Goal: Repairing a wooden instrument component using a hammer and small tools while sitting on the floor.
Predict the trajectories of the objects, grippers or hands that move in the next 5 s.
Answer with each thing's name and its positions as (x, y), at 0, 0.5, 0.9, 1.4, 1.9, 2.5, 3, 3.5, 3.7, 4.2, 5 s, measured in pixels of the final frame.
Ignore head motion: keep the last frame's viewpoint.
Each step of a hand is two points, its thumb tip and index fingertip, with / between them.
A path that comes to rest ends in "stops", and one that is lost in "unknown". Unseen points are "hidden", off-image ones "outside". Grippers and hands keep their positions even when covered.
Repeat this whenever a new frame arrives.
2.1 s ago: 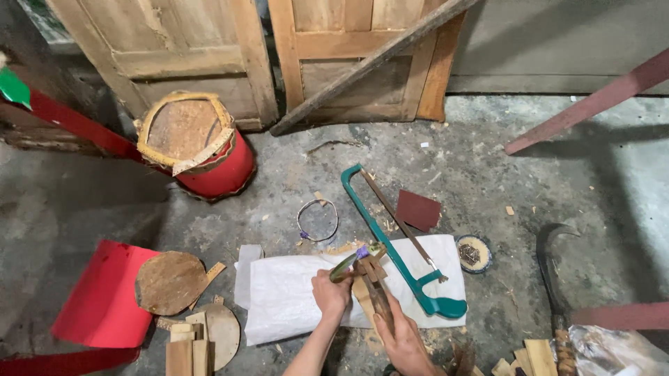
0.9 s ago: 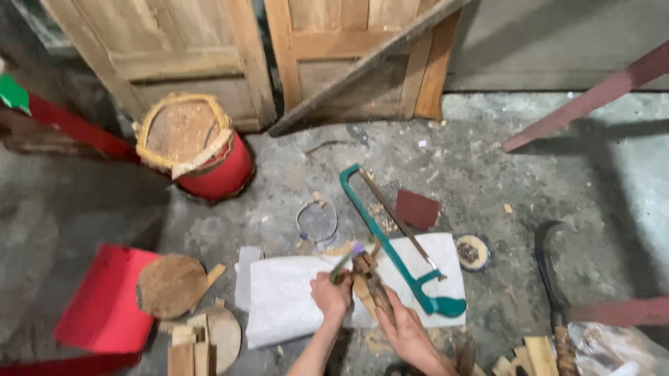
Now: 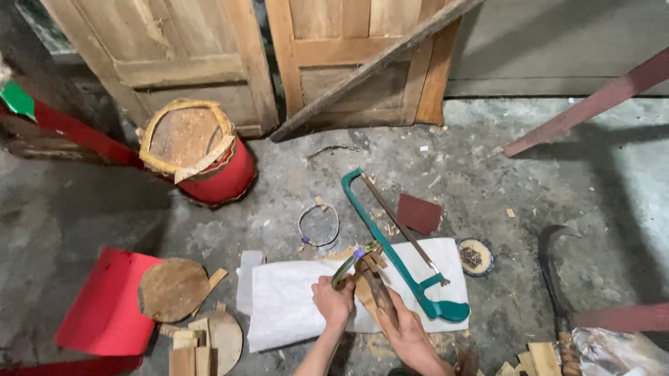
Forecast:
claw hammer with wooden handle: (379, 290) (425, 332) (430, 340) (441, 346) (437, 302) (407, 319) (397, 318) (396, 317) (397, 316) (399, 322) (394, 331)
wooden plank with attached bamboo ring: (362, 285) (383, 309) (381, 309) (374, 316) (329, 286) (335, 286) (334, 281) stops
left hand: (350, 281)/(337, 282) (357, 277)/(348, 270) (361, 287)/(347, 288) (348, 299)/(353, 295) (343, 270)/(347, 266) (361, 286)/(356, 277) (336, 299)/(348, 281) (361, 315)/(356, 302) (361, 311)/(358, 300) (364, 311)/(358, 300) (357, 324)/(352, 297)
right hand: (379, 309)/(381, 286) (420, 356)/(428, 330) (426, 362)/(436, 341) (438, 367)/(441, 346) (438, 324)/(440, 295) (410, 335)/(408, 317) (401, 336)/(401, 316) (398, 335)/(400, 311) (399, 335)/(400, 311) (402, 341)/(403, 317) (400, 350)/(395, 318)

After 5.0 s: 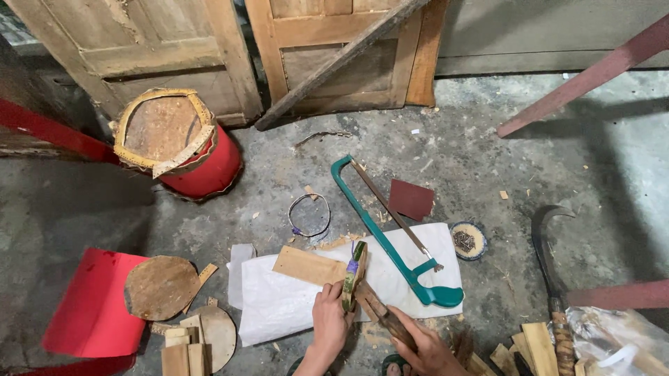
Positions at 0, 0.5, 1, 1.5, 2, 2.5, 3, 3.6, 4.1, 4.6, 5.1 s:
claw hammer with wooden handle: (388, 319) (386, 318) (386, 311) (390, 308) (383, 305) (382, 305) (384, 311) (401, 310) (405, 316) stops
wooden plank with attached bamboo ring: (322, 272) (321, 271) (322, 269) (322, 270) (328, 268) (329, 269) (329, 268) (327, 266) (328, 266) (326, 265) (331, 260)
left hand: (351, 313)/(346, 286) (337, 310)/(342, 291) (356, 301)/(350, 292) (358, 300)/(350, 296) (356, 310)/(354, 287) (357, 311)/(355, 291) (357, 309)/(356, 289) (356, 305)/(355, 287) (359, 302)/(353, 293) (297, 276)/(296, 269) (304, 247)/(294, 252)
right hand: (394, 337)/(389, 306) (395, 334)/(385, 301) (393, 330)/(388, 301) (395, 329)/(394, 300) (383, 325)/(384, 296) (384, 325)/(383, 296) (385, 330)/(387, 301) (401, 329)/(403, 304) (404, 340)/(409, 312) stops

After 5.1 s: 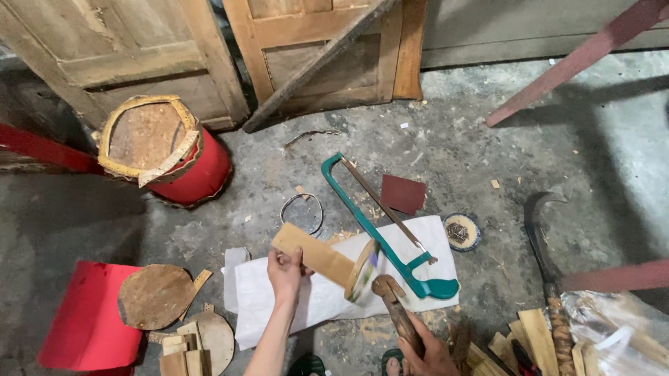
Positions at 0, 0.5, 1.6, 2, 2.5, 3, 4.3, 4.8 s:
claw hammer with wooden handle: (398, 314) (397, 310) (379, 301) (376, 302) (374, 298) (374, 301) hidden hidden
wooden plank with attached bamboo ring: (325, 261) (320, 261) (321, 281) (320, 282) (320, 280) (323, 278) (302, 272) (310, 291)
left hand: (298, 249)/(288, 254) (294, 256)/(286, 261) (297, 291)/(288, 294) (299, 291)/(290, 293) (299, 292)/(293, 296) (301, 291)/(297, 296) (273, 280)/(261, 270) (261, 269)/(256, 264)
right hand: (400, 337)/(403, 309) (396, 329)/(400, 305) (379, 310)/(373, 320) (377, 312)/(372, 325) stops

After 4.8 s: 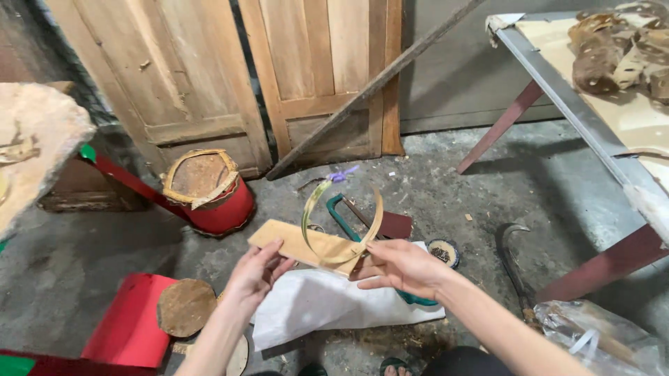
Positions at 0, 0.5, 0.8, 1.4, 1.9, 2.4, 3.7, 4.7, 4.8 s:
wooden plank with attached bamboo ring: (314, 247) (309, 241) (309, 243) (321, 244) (320, 231) (324, 235) (306, 219) (318, 289) (318, 289)
left hand: (281, 243)/(277, 243) (280, 227)/(279, 224) (281, 225)/(278, 221) (296, 220)/(293, 221) (309, 237)/(293, 204) (312, 239)/(286, 205) (293, 225)/(280, 204) (314, 295)/(312, 291) (314, 298)/(311, 295)
right hand: (366, 246)/(357, 260) (358, 250)/(357, 281) (355, 262)/(359, 295) (354, 282)/(340, 290) (354, 267)/(344, 275) (362, 274)/(352, 280) (351, 251)/(339, 265) (361, 276)/(355, 276) (361, 282)/(357, 280)

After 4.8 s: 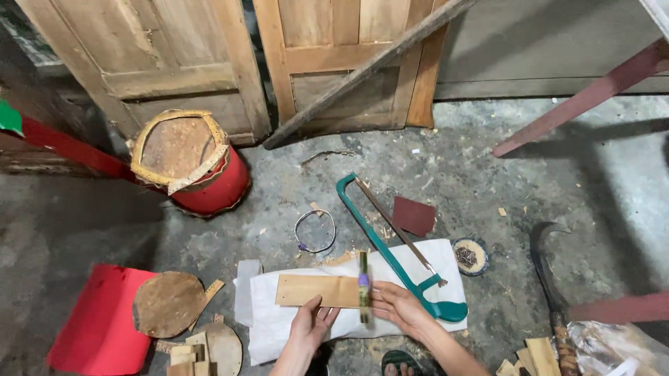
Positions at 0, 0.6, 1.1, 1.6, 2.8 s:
wooden plank with attached bamboo ring: (326, 291) (335, 300) (338, 299) (335, 298) (314, 290)
left hand: (321, 299)/(317, 294) (330, 309)/(327, 307) (351, 319)/(346, 286) (350, 316)/(348, 283) (329, 305)/(314, 271)
right hand: (378, 290)/(372, 285) (367, 313)/(380, 284) (370, 305)/(374, 282) (368, 311)/(375, 279) (425, 309)/(433, 291)

